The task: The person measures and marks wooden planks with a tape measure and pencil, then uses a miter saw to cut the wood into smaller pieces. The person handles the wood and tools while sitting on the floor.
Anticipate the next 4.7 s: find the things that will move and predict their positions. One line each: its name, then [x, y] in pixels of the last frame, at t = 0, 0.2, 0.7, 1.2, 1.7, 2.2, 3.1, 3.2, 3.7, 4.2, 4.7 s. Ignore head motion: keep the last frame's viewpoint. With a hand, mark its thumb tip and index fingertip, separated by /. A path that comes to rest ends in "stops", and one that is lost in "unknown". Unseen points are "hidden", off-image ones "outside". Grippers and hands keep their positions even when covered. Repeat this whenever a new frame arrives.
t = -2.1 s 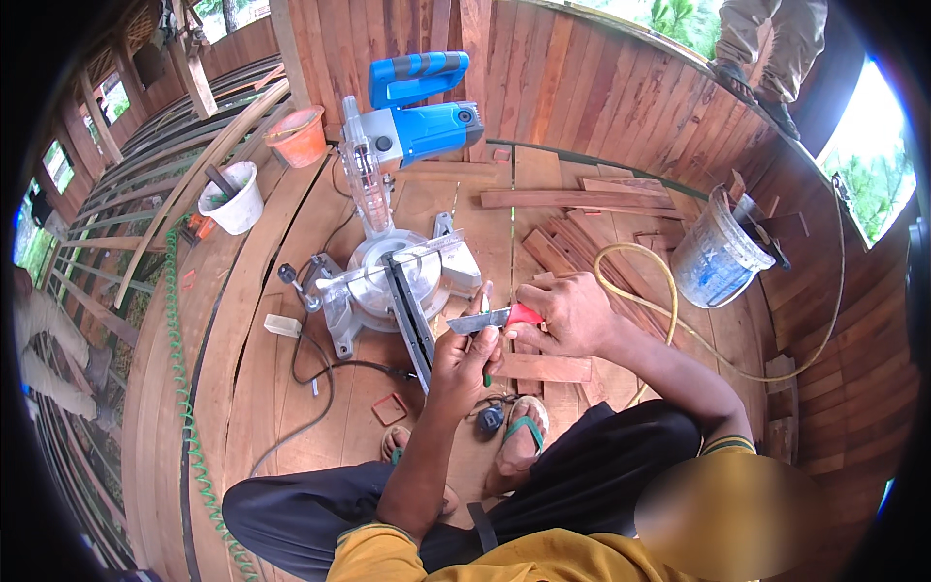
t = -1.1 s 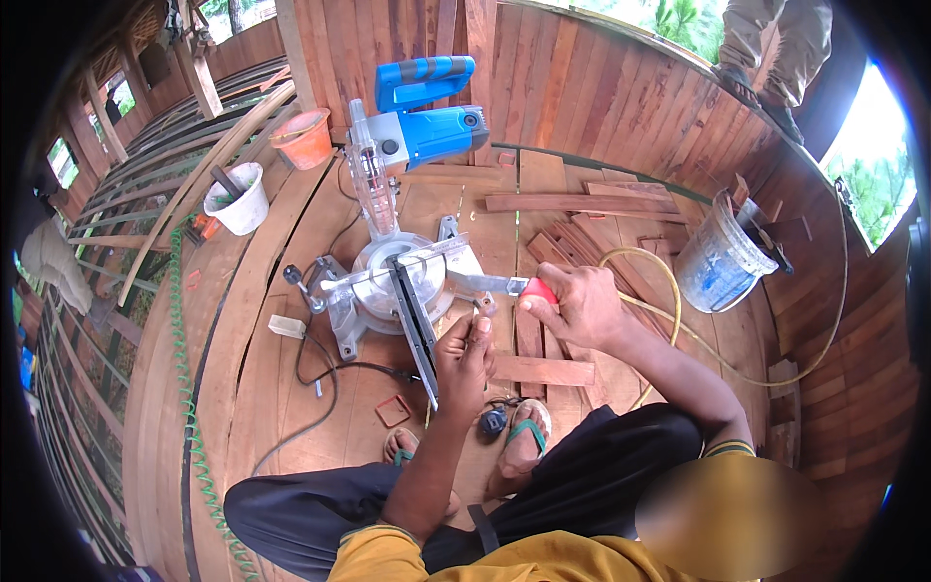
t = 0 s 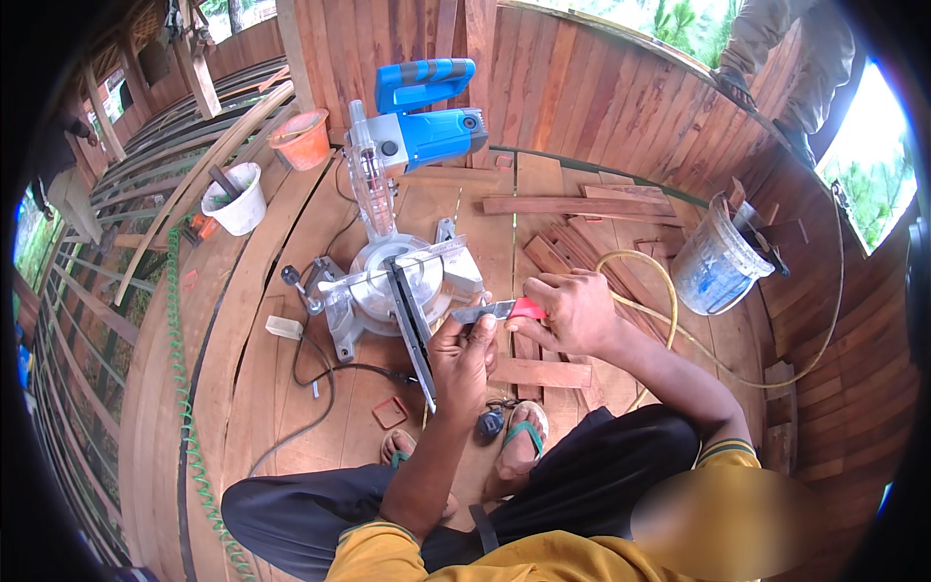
red utility knife: [518, 307] [557, 272] [509, 320] [516, 320] [516, 312] [606, 241] [515, 330] [512, 328] [515, 317] [518, 302] [513, 318]
green pencil: [480, 335] [477, 336] [477, 359] [481, 352] [476, 337] [469, 337] [485, 356] [482, 354] [484, 342] [440, 367] [466, 357]
left hand: [486, 320]/[484, 299] [481, 334]/[487, 312] [472, 343]/[477, 295] [485, 336]/[483, 300] [487, 329]/[485, 298] [475, 337]/[474, 305] [496, 348]/[485, 301] [493, 343]/[483, 300] [488, 336]/[486, 305] [425, 331]/[457, 339] [464, 329]/[466, 294]
right hand: [519, 310]/[550, 292] [544, 290]/[556, 273] [502, 343]/[521, 305] [510, 340]/[542, 313] [509, 334]/[548, 309] [561, 266]/[581, 257] [513, 351]/[537, 317] [510, 349]/[535, 314] [525, 307]/[548, 279] [505, 338]/[535, 283] [502, 341]/[535, 312]

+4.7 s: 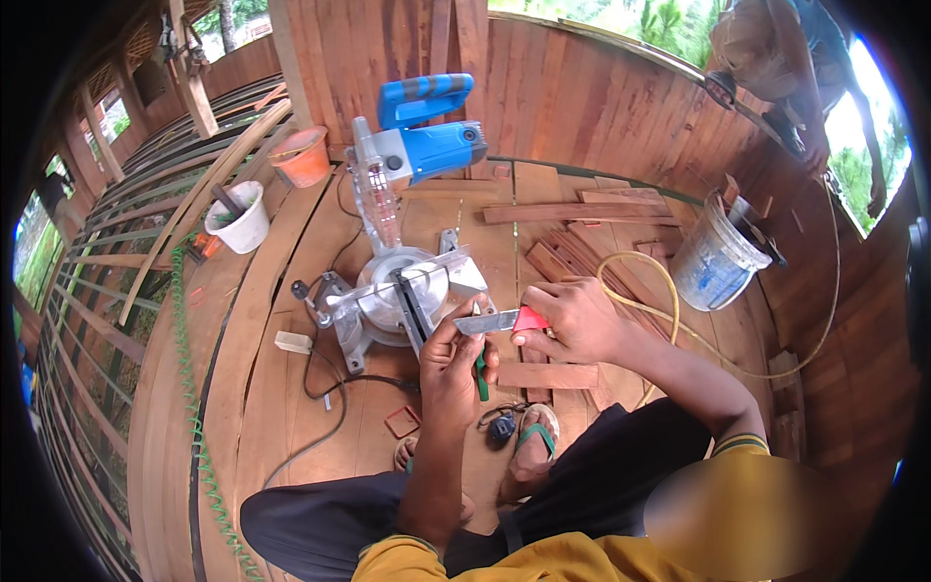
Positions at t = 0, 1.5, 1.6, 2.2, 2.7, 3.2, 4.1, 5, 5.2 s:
red utility knife: [522, 319] [528, 325] [528, 325] [520, 315] [570, 244] [517, 314] [533, 301] [522, 314] [522, 311]
green pencil: [480, 358] [491, 349] [490, 350] [484, 337] [469, 329] [485, 351] [502, 351] [487, 358] [491, 353]
left hand: [477, 331]/[477, 298] [507, 337]/[503, 312] [507, 337]/[502, 312] [497, 323]/[504, 322] [473, 311]/[483, 301] [487, 328]/[489, 294] [506, 326]/[507, 290] [485, 331]/[483, 293] [484, 330]/[488, 296]
right hand: [513, 342]/[543, 313] [522, 344]/[547, 310] [521, 344]/[544, 310] [512, 334]/[548, 311] [549, 253]/[567, 240] [508, 336]/[540, 307] [522, 326]/[555, 302] [517, 333]/[543, 309] [515, 333]/[546, 310]

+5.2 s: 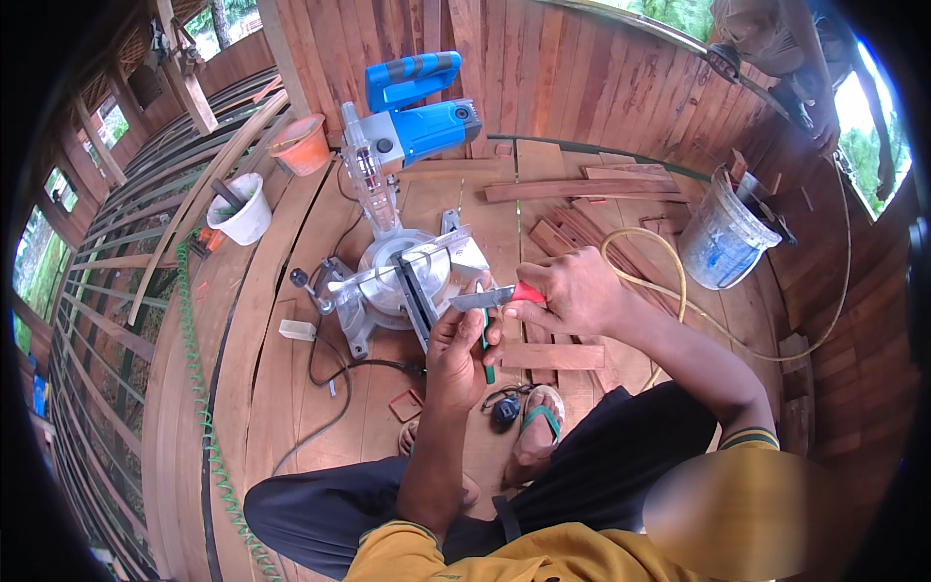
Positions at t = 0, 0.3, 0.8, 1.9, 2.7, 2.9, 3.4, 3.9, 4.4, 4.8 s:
red utility knife: [518, 292] [517, 290] [514, 290] [532, 290] [549, 240] [562, 246] [544, 273] [520, 297] stops
left hand: [477, 313]/[482, 277] [477, 307]/[483, 281] [476, 309]/[479, 279] [498, 317]/[493, 281] [489, 309]/[503, 292] [477, 302]/[500, 299] [467, 303]/[471, 300] [486, 321]/[486, 285] [494, 320]/[488, 279] [492, 318]/[489, 287]
right hand: [510, 315]/[544, 291] [509, 311]/[544, 288] [506, 311]/[541, 288] [518, 314]/[554, 288] [528, 262]/[568, 252] [543, 262]/[582, 258] [530, 294]/[562, 280] [514, 322]/[524, 278] [518, 326]/[542, 293] [512, 325]/[536, 288]

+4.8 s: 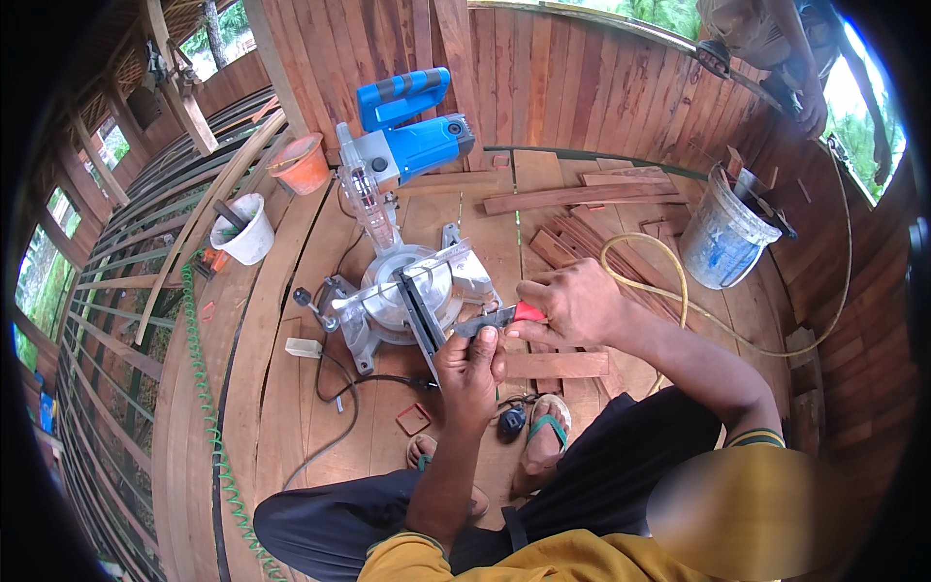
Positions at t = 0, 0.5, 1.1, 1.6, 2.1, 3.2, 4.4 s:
red utility knife: [518, 313] [517, 316] [516, 312] [523, 312] [532, 280] [518, 306] [530, 303]
green pencil: [484, 343] [483, 344] [480, 342] [492, 349] [490, 353] [487, 356] [503, 344]
right hand: [512, 337]/[535, 298] [513, 339]/[538, 305] [508, 332]/[538, 301] [516, 334]/[534, 299] [518, 306]/[552, 284] [509, 327]/[545, 302] [522, 323]/[552, 300]

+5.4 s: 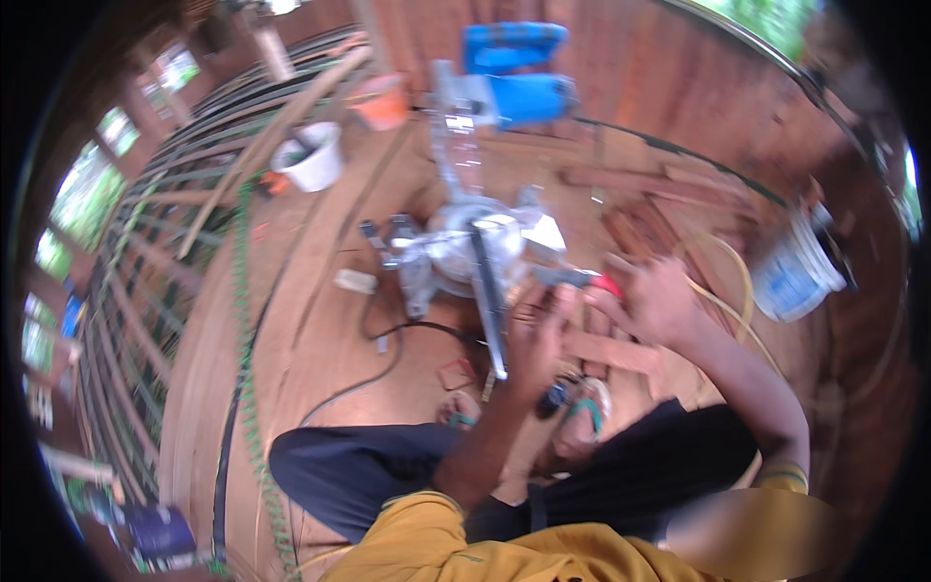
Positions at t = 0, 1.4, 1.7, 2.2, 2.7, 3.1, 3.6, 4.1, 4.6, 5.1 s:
red utility knife: [595, 282] [597, 282] [596, 283] [593, 282] [599, 283] [601, 283] [601, 282] [603, 283] [600, 283] [620, 266]
left hand: [565, 288]/[571, 273] [554, 290]/[563, 268] [554, 290]/[561, 269] [549, 290]/[556, 269] [560, 299]/[559, 263] [556, 292]/[560, 272] [556, 294]/[557, 272] [560, 296]/[564, 269] [558, 297]/[561, 272] [552, 291]/[554, 258]
right hand: [587, 303]/[618, 285] [587, 303]/[613, 283] [586, 301]/[614, 281] [584, 298]/[606, 280] [589, 303]/[622, 286] [590, 300]/[624, 285] [591, 303]/[625, 287] [594, 302]/[626, 286] [592, 302]/[624, 288] [611, 280]/[635, 279]

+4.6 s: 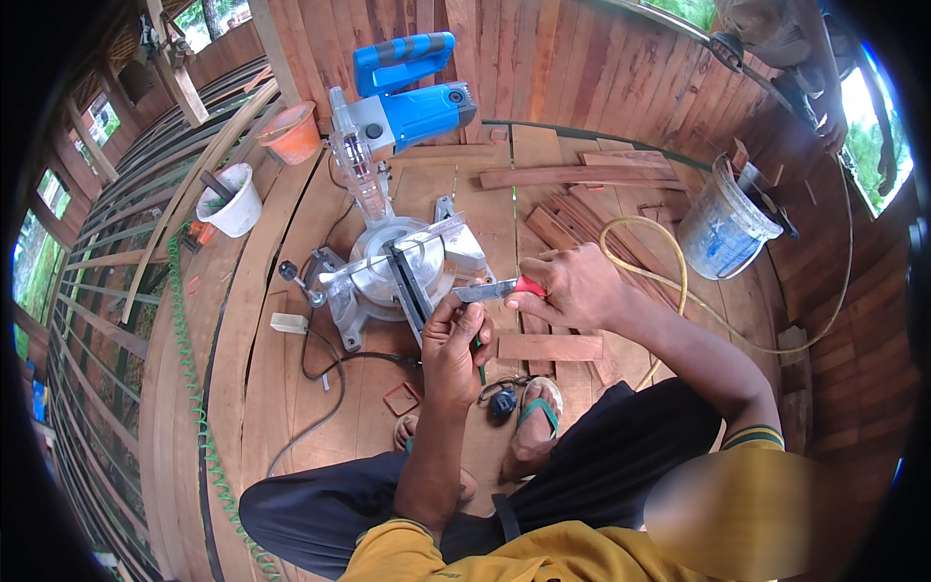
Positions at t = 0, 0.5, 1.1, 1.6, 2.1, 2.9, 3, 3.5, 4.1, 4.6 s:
red utility knife: [519, 287] [536, 267] [520, 290] [517, 289] [525, 282] [524, 293] [523, 290] [523, 287] [693, 340] [659, 395]
green pencil: [477, 336] [474, 330] [481, 339] [478, 338] [481, 332] [480, 340] [477, 338] [478, 332] [490, 360] [512, 352]
left hand: [477, 310]/[477, 283] [469, 305]/[467, 271] [475, 307]/[483, 279] [469, 304]/[479, 284] [474, 308]/[475, 278] [475, 309]/[474, 279] [475, 309]/[473, 281] [473, 301]/[476, 285] [489, 312]/[504, 315] [506, 318]/[519, 322]
right hand: [514, 308]/[546, 287] [528, 282]/[555, 276] [513, 311]/[541, 287] [508, 309]/[531, 286] [518, 303]/[550, 283] [517, 314]/[543, 290] [517, 312]/[544, 289] [515, 305]/[543, 282] [712, 315]/[690, 324] [688, 384]/[694, 379]

